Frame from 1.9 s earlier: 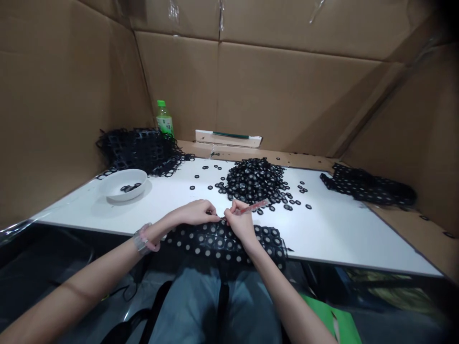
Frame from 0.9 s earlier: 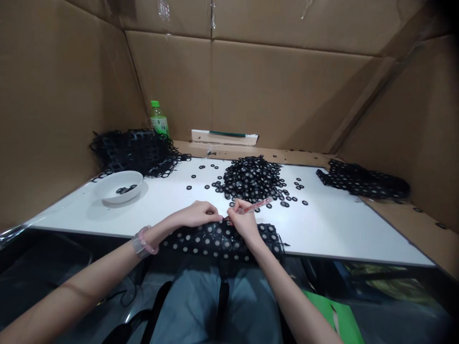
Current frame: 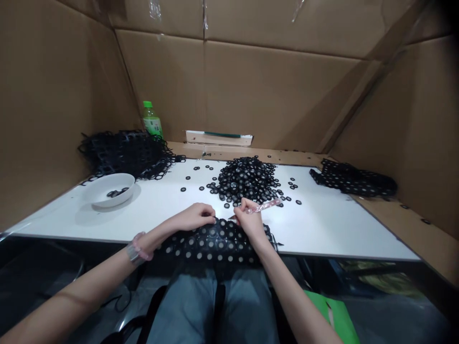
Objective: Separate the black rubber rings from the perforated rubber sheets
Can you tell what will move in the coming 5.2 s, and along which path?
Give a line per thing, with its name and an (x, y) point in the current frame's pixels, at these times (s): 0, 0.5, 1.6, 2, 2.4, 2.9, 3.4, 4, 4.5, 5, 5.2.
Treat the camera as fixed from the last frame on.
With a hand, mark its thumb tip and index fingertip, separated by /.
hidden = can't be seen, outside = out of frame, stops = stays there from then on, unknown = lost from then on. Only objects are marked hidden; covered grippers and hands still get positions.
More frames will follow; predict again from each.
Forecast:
pink pen-shaped craft knife: (261, 207) (257, 208) (263, 208) (272, 211) (273, 212) (277, 211) (285, 214) (288, 217) (286, 215) (289, 216) (301, 221)
left hand: (217, 219)/(212, 225) (228, 221)/(217, 227) (233, 222)/(225, 227) (234, 219)/(226, 225) (242, 222)/(235, 228) (244, 220)/(238, 226) (251, 222)/(243, 228) (253, 220)/(245, 227) (253, 221)/(245, 228) (250, 218)/(246, 227) (260, 220)/(250, 228)
right hand: (234, 209)/(242, 213) (235, 214)/(241, 217) (241, 216)/(247, 219) (247, 211)/(255, 215) (251, 215)/(258, 218) (252, 213)/(260, 218) (261, 217)/(268, 221) (260, 215)/(268, 221) (260, 216)/(268, 221) (261, 213)/(271, 220) (272, 211)/(281, 219)

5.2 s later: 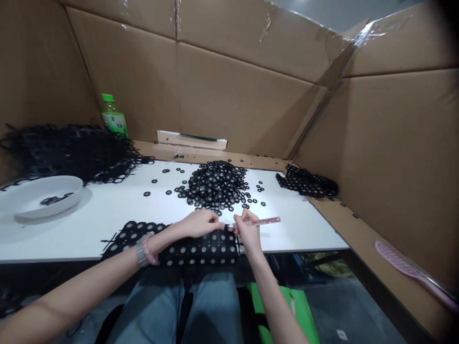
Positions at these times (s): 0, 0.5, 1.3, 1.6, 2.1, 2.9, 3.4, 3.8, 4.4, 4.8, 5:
black perforated rubber sheet: (178, 250) (177, 250) (179, 250) (182, 250) (265, 234) (221, 242) (221, 243) (219, 241) (212, 242) (218, 242) (208, 247)
pink pen-shaped craft knife: (259, 223) (254, 221) (275, 237) (316, 277) outside (218, 213) (216, 215) (208, 217) (255, 202) (261, 220) (261, 220)
left hand: (223, 224)/(214, 232) (224, 227)/(220, 231) (227, 226)/(235, 224) (227, 230)/(229, 231) (269, 186)/(260, 188) (185, 225)/(184, 229) (184, 225)/(184, 228) (185, 224)/(183, 227) (186, 216)/(186, 214) (211, 224)/(209, 225) (219, 216)/(218, 223)
right hand: (235, 214)/(242, 222) (233, 221)/(239, 227) (254, 218)/(261, 233) (286, 242)/(295, 265) (375, 292)/outside (193, 217)/(200, 222) (192, 217)/(198, 222) (189, 220)/(195, 226) (251, 208)/(260, 216) (247, 218)/(240, 210) (224, 246)/(229, 227)

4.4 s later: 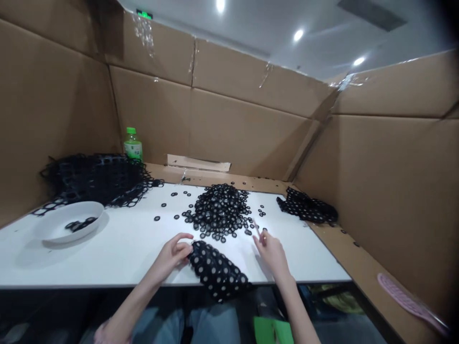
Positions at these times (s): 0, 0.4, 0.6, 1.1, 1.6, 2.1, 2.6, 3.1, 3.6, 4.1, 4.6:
black perforated rubber sheet: (218, 272) (226, 275) (218, 281) (216, 291) (207, 294) (233, 277) (225, 283) (227, 292) (227, 270) (238, 294) (225, 283)
pink pen-shaped craft knife: (257, 231) (263, 248) stops
left hand: (195, 246)/(194, 242) (220, 257)/(218, 257) (228, 251)/(227, 257) (221, 262)/(226, 260) (195, 205)/(195, 213) (237, 232)/(241, 229) (215, 207)/(215, 212) (210, 203)/(216, 200) (231, 240)/(230, 251) (220, 196)/(220, 197) (237, 244)/(227, 257)
right hand: (254, 237)/(263, 246) (251, 251)/(244, 241) (231, 279)/(235, 258) (226, 275)/(233, 266) (226, 276)/(230, 273) (241, 249)/(241, 250) (237, 260)/(236, 257) (239, 256)/(236, 257) (233, 253)/(227, 253) (242, 255)/(243, 275) (231, 263)/(228, 262)

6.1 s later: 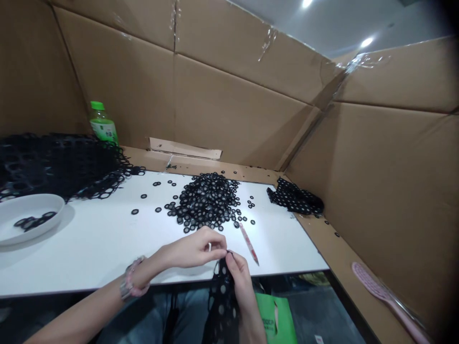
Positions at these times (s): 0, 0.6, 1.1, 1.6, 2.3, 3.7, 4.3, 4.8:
black perforated rubber sheet: (221, 301) (222, 297) (218, 281) (222, 281) (220, 276) (217, 280) (215, 287) (218, 278)
left hand: (225, 251)/(221, 258) (208, 199)/(202, 211) (232, 245)/(218, 246) (208, 186)/(204, 195) (220, 256)/(206, 251) (218, 252)/(219, 251) (221, 249)/(215, 259) (216, 260)/(219, 261)
right hand: (228, 252)/(218, 252) (229, 259)/(226, 255) (229, 245)/(230, 248) (229, 263)/(235, 253) (226, 251)/(228, 255) (224, 262)/(232, 248) (232, 263)/(232, 245) (264, 278)/(239, 256)

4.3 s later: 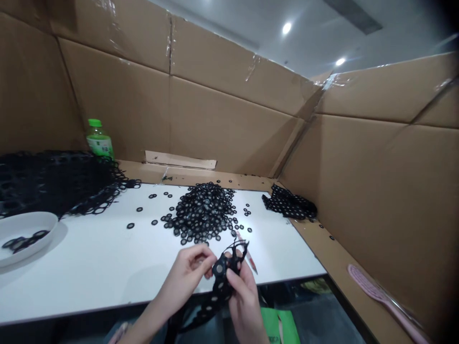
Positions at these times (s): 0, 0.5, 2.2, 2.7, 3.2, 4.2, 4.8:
black perforated rubber sheet: (214, 296) (217, 286) (225, 299) (231, 303) (231, 296) (232, 279) (232, 289)
left hand: (218, 257)/(214, 268) (214, 268)/(217, 269) (227, 248)/(209, 253) (222, 275)/(219, 288) (205, 201)/(201, 206) (236, 242)/(217, 255) (234, 256)/(215, 266)
right hand: (230, 270)/(230, 253) (260, 281)/(237, 263) (238, 278)/(244, 282) (240, 273)/(244, 275) unknown

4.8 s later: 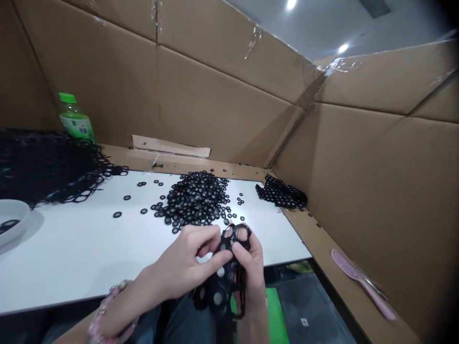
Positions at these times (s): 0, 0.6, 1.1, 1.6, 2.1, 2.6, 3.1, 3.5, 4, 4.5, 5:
black perforated rubber sheet: (224, 279) (223, 275) (214, 282) (214, 262) (220, 277) (213, 277) (207, 273) (208, 282) (220, 265) (216, 329) (206, 282)
left hand: (227, 245)/(206, 256) (223, 241)/(217, 254) (214, 261)/(218, 263) (211, 294)/(219, 303) (197, 190)/(196, 193) (192, 190)/(193, 183) (200, 199)/(190, 207) (217, 261)/(200, 268) (211, 255)/(220, 261) (218, 309)/(221, 250) (204, 245)/(197, 250)
right hand: (236, 241)/(239, 244) (230, 242)/(235, 245) (223, 260)/(220, 263) (233, 243)/(227, 261) (231, 257)/(232, 247) (226, 256)/(226, 255) (217, 252)/(219, 255) (219, 251)/(218, 246) (220, 259)/(218, 253) (218, 317)/(216, 302) (240, 264)/(214, 252)

